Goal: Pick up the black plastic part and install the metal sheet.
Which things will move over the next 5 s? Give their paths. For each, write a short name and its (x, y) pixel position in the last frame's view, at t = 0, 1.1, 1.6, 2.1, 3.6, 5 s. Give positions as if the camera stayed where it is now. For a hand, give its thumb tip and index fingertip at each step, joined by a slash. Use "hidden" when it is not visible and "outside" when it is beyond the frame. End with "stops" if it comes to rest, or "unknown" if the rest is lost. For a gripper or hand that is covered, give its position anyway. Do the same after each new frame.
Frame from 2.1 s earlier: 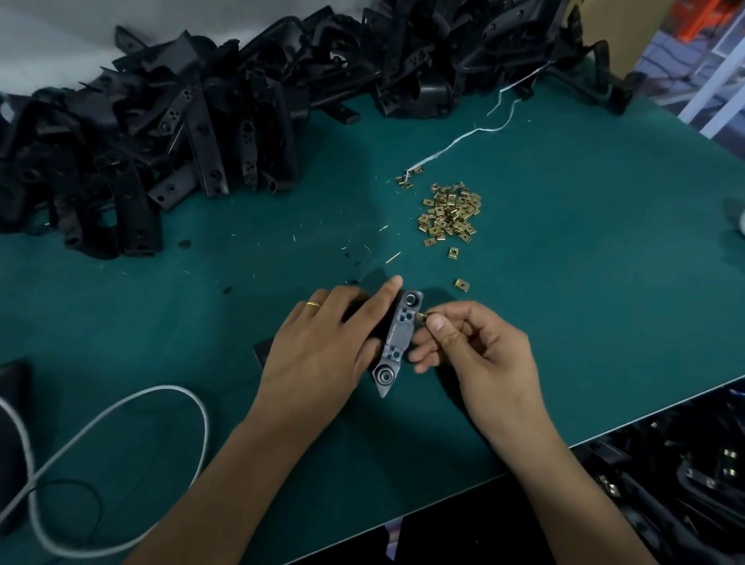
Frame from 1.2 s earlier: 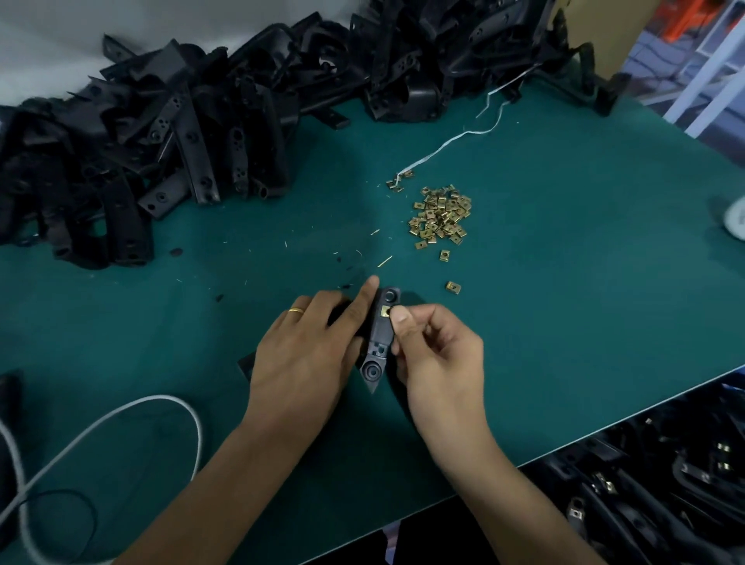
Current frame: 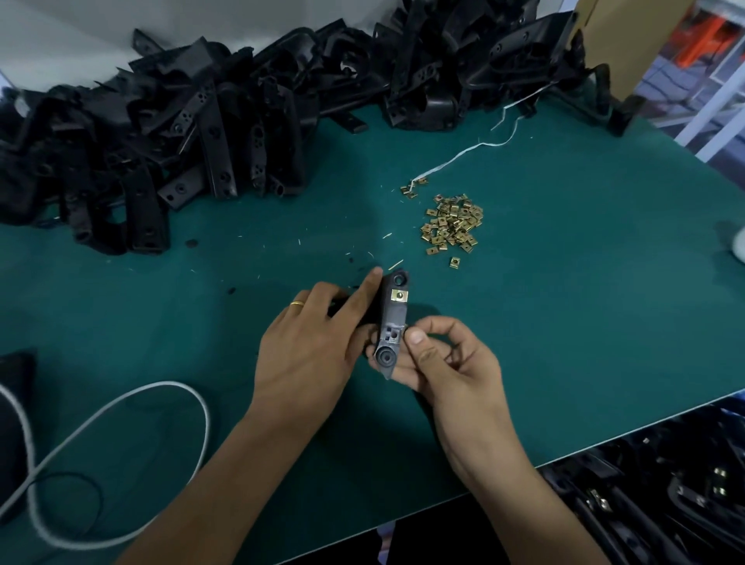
black plastic bracket: (384, 318) (385, 335) hidden hidden hidden hidden
black plastic bracket: hidden hidden hidden hidden (314, 226) (395, 317)
black plastic bracket: hidden hidden hidden hidden (241, 183) (281, 267)
small brass clip: (399, 296) (408, 314) hidden hidden hidden hidden
small brass clip: (406, 334) (386, 352) hidden hidden hidden hidden
small brass clip: hidden hidden hidden hidden (490, 244) (430, 304)
left hand: (366, 318)/(368, 269) (372, 344)/(392, 287) unknown
right hand: (413, 331)/(410, 333) (388, 353)/(390, 347) unknown

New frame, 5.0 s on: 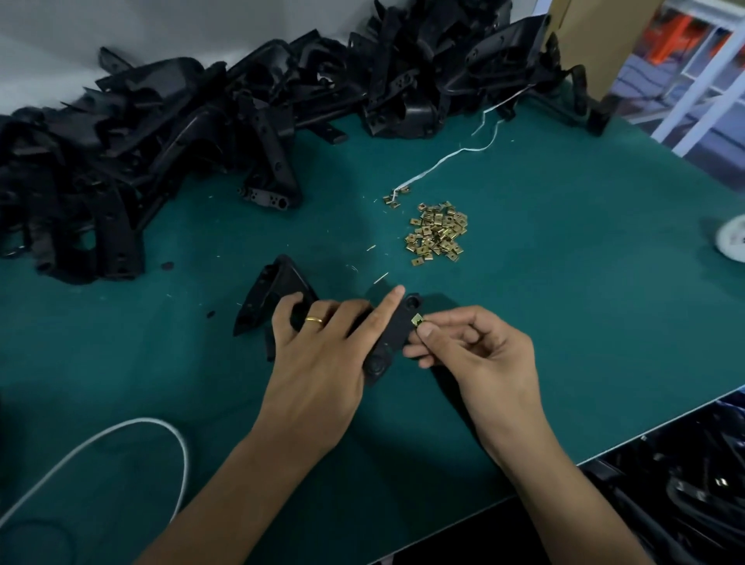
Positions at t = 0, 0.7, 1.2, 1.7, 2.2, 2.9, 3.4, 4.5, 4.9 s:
black plastic bracket: (382, 334) (359, 320) (361, 319) (378, 327) (380, 327) (381, 331) (380, 326) (370, 315) (375, 320)
small brass clip: (417, 319) (381, 299) (382, 300) (403, 305) (402, 304) (405, 309) (411, 320) (388, 293) (396, 298)
small brass clip: (418, 262) (416, 262) (422, 296) (429, 338) (409, 342) (404, 353) (373, 368) (417, 337) (399, 344)
left hand: (352, 347)/(388, 284) (336, 355)/(358, 291) (333, 352)/(354, 290) (352, 342)/(378, 277) (353, 336)/(383, 272) (347, 342)/(380, 276) (366, 341)/(396, 279) (350, 316)/(354, 264) (344, 327)/(363, 265)
right hand: (422, 328)/(425, 325) (430, 270)/(423, 265) (430, 325)/(427, 325) (430, 344)/(428, 333) (424, 338)/(409, 346) (417, 343)/(407, 362) (395, 348)/(396, 372) (422, 343)/(425, 329) (410, 347)/(407, 339)

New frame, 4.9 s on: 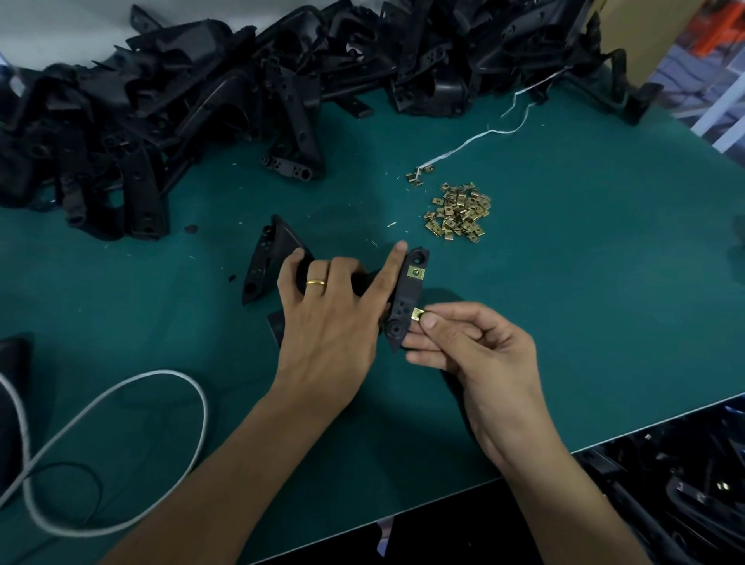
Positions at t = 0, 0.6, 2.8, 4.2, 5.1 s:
black plastic bracket: (271, 250) (271, 250) (312, 259) (382, 298) (387, 303)
small brass clip: hidden hidden hidden (438, 279) (418, 288)
left hand: (362, 298)/(386, 237) (361, 303)/(389, 237) (312, 302)/(305, 247) (363, 303)/(370, 246) (365, 304)/(377, 251)
right hand: (428, 319)/(425, 312) (427, 322)/(426, 316) (668, 333)/(665, 332) (435, 292)/(436, 278) (427, 290)/(423, 284)

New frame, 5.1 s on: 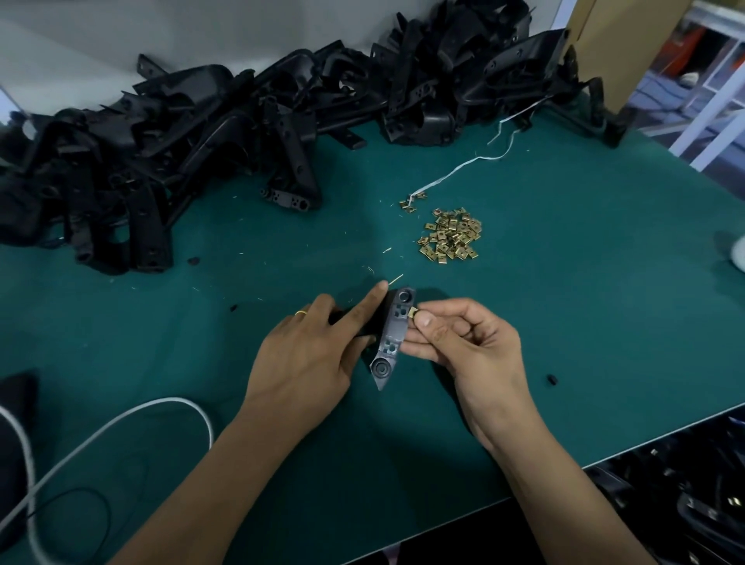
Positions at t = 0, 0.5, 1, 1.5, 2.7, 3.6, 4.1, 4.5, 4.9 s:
black plastic bracket: (383, 332) (380, 338) (377, 339) (381, 345) (372, 320) (377, 321) (376, 320) (378, 327) (491, 350)
small brass clip: (413, 313) (412, 326) (409, 325) (405, 336) (391, 305) (395, 303) (396, 301) (398, 309) (551, 357)
small brass clip: hidden hidden hidden hidden (482, 268) (409, 334) (401, 346) (382, 346) (526, 395)
left hand: (363, 330)/(373, 278) (361, 335)/(379, 284) (352, 338)/(377, 282) (361, 332)/(386, 288) (355, 319)/(363, 274) (357, 323)/(362, 268) (360, 324)/(365, 269) (363, 330)/(371, 279) (365, 348)/(375, 288)
right hand: (422, 316)/(418, 309) (418, 327)/(419, 324) (416, 331)/(417, 326) (412, 337)/(432, 325) (492, 275)/(490, 264) (422, 332)/(412, 346) (411, 343)/(401, 359) (393, 346)/(385, 364) (539, 394)/(529, 406)

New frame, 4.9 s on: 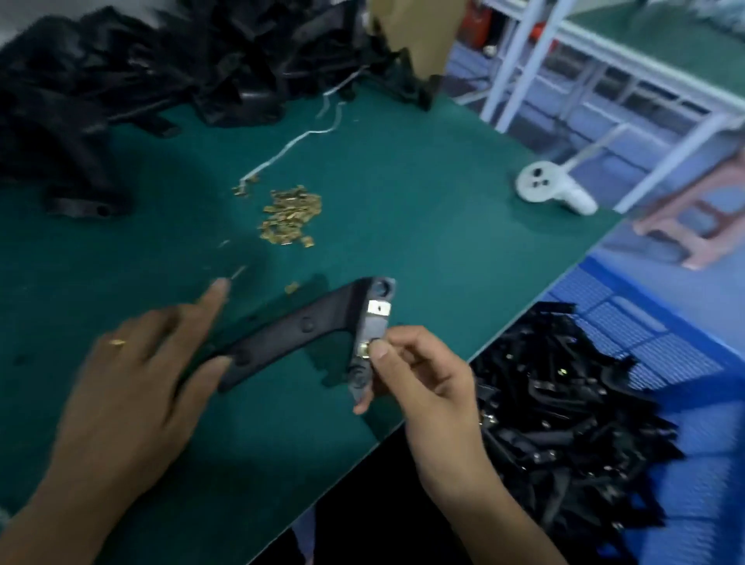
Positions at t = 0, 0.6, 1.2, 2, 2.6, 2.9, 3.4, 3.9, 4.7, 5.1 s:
black plastic bracket: (82, 163) (82, 163) (82, 163) (176, 242) (263, 280) (266, 282) (267, 287) (235, 258) (232, 258) (251, 267)
small brass clip: (291, 288) (291, 288) (291, 294) (294, 277) (296, 262) (292, 267) (287, 274) (248, 237) (241, 235) (265, 250)
left hand: (205, 355)/(200, 287) (189, 331)/(177, 294) (52, 238)/(63, 166) (185, 274)/(150, 222) (207, 323)/(243, 248) (198, 328)/(246, 251) (196, 331)/(251, 259) (192, 316)/(203, 236) (191, 304)/(197, 241) (206, 311)/(219, 246)
right hand: (374, 344)/(369, 357) (541, 365)/(543, 359) (284, 304)/(290, 292) (326, 273)/(318, 262) (302, 271)/(300, 263) (301, 273)/(297, 266) (297, 278)/(294, 271) (318, 237)/(310, 228) (304, 266)/(311, 273) (291, 290)/(287, 286)

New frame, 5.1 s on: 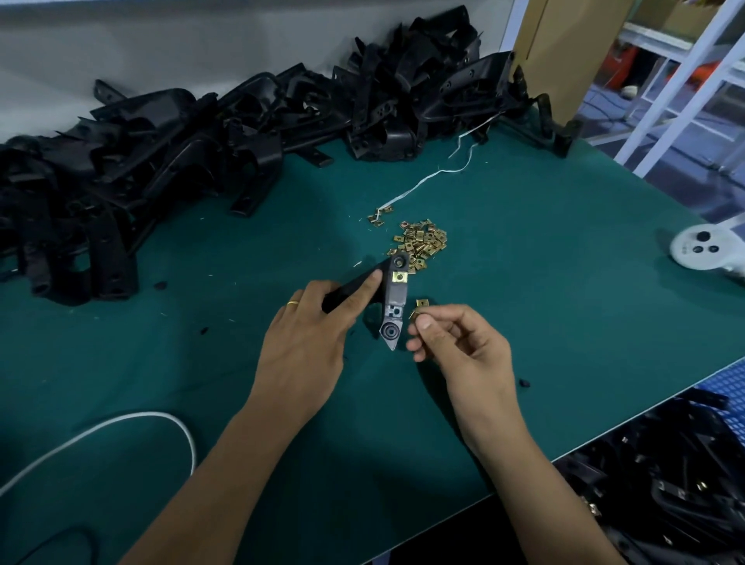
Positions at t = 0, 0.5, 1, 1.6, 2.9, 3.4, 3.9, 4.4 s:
black plastic bracket: (378, 289) (383, 295) (387, 296) (387, 297) outside hidden hidden hidden
small brass clip: (399, 277) (405, 280) (409, 284) (410, 284) outside hidden hidden hidden
small brass clip: (413, 315) (417, 315) (416, 319) (414, 320) outside hidden hidden hidden
right hand: (422, 320)/(419, 316) (423, 321)/(422, 311) (429, 313)/(418, 327) (424, 312)/(418, 332) (669, 462)/(666, 466) (512, 354)/(522, 366) (419, 309)/(426, 308) (430, 295)/(434, 296)

